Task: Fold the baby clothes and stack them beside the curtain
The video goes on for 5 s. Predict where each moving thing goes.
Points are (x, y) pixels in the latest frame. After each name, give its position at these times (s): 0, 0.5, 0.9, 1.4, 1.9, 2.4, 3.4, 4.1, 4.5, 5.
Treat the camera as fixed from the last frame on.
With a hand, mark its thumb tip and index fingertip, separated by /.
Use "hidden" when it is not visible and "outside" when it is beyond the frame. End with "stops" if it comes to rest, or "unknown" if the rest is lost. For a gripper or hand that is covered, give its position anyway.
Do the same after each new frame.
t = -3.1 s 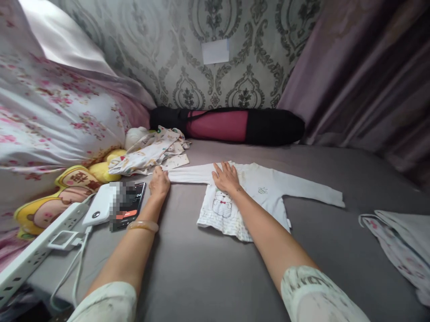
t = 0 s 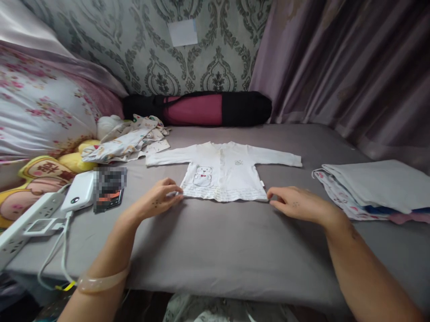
left hand: (181, 197)/(184, 194) (226, 204)/(216, 194) (222, 200)/(216, 197) (219, 193)/(219, 193) (217, 182)/(219, 184) (231, 198)/(233, 183) (227, 195)/(228, 182) (187, 176)/(184, 180) (187, 183)/(182, 188) (185, 192)/(176, 197)
right hand: (272, 201)/(268, 201) (228, 201)/(227, 196) (227, 203)/(227, 197) (233, 181)/(233, 184) (226, 195)/(225, 200) (231, 175)/(231, 164) (230, 168)/(228, 157) unknown

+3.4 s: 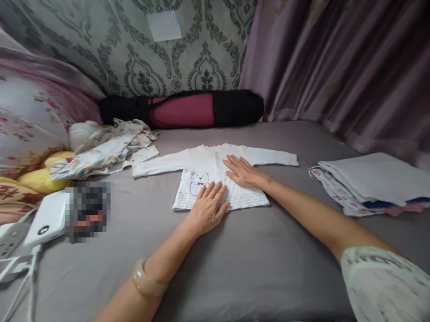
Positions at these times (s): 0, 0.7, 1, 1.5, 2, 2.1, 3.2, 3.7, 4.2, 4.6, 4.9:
left hand: (229, 204)/(228, 189) (183, 187)/(179, 190) (183, 195)/(178, 200) (182, 205)/(172, 212) (163, 180)/(167, 185) (164, 179)/(165, 182) (180, 193)/(192, 182) (208, 194)/(209, 182) (209, 199)/(209, 184) (211, 195)/(211, 185) (205, 159)/(209, 161)

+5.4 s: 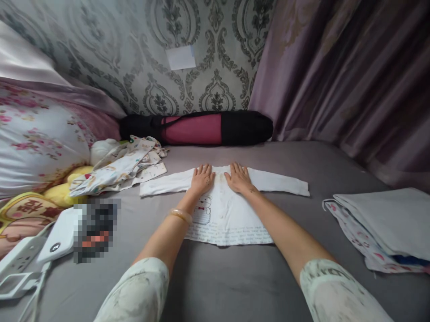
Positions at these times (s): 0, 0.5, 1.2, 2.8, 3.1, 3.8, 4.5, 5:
left hand: (214, 173)/(211, 166) (223, 181)/(221, 171) (247, 180)/(248, 174) (260, 190)/(253, 170) (255, 185)/(251, 164) (224, 169)/(219, 168) (217, 176)/(219, 171) (211, 182)/(217, 174)
right hand: (226, 172)/(232, 164) (236, 172)/(240, 165) (252, 180)/(254, 173) (277, 156)/(279, 156) (267, 159)/(268, 159) (261, 159)/(247, 161) (241, 178)/(244, 170) (240, 180)/(245, 170)

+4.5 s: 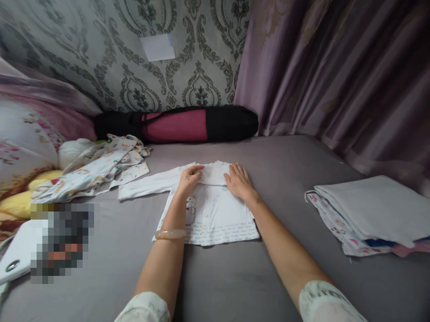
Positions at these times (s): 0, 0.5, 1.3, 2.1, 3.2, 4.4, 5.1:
left hand: (202, 174)/(204, 168) (197, 180)/(203, 172) (189, 188)/(189, 178) (180, 188)/(185, 183) (176, 186)/(182, 181) (178, 188)/(183, 183) (157, 189)/(159, 189)
right hand: (227, 175)/(230, 166) (226, 176)/(232, 167) (222, 172)/(229, 164) (187, 185)/(193, 173) (183, 175)/(189, 166) unknown

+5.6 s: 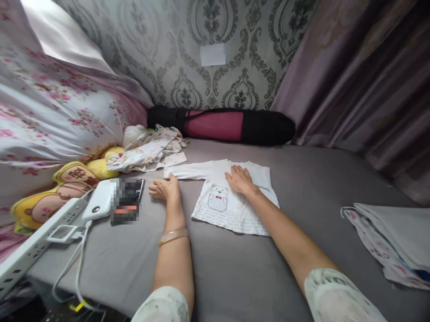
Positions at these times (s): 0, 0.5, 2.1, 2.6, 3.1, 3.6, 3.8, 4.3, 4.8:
left hand: (172, 174)/(163, 178) (175, 171)/(171, 172) (225, 157)/(226, 153) (216, 170)/(219, 161) (214, 176)/(217, 165) (229, 171)/(233, 162) (230, 169)/(230, 163) (230, 170)/(228, 163) (229, 168)/(222, 162)
right hand: (226, 173)/(230, 168) (211, 162)/(208, 161) (240, 163)/(232, 167) (244, 167)/(241, 168) (252, 171)/(251, 173) (235, 172)/(233, 162) (233, 174)/(232, 166) (234, 174)/(234, 165) (238, 173)/(240, 165)

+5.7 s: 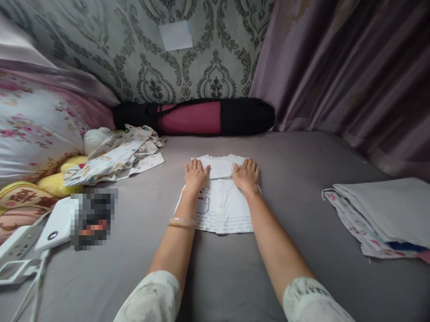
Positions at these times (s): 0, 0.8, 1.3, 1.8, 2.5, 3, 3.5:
left hand: (208, 167)/(199, 161) (219, 169)/(217, 160) (214, 170)/(211, 161) (207, 201)/(203, 185) (217, 227)/(216, 207) (208, 202)/(208, 189) (201, 213)/(200, 194)
right hand: (237, 165)/(248, 160) (222, 168)/(223, 159) (218, 171)/(218, 163) (222, 201)/(228, 184) (226, 237)/(220, 221) (231, 201)/(229, 185) (233, 223)/(230, 202)

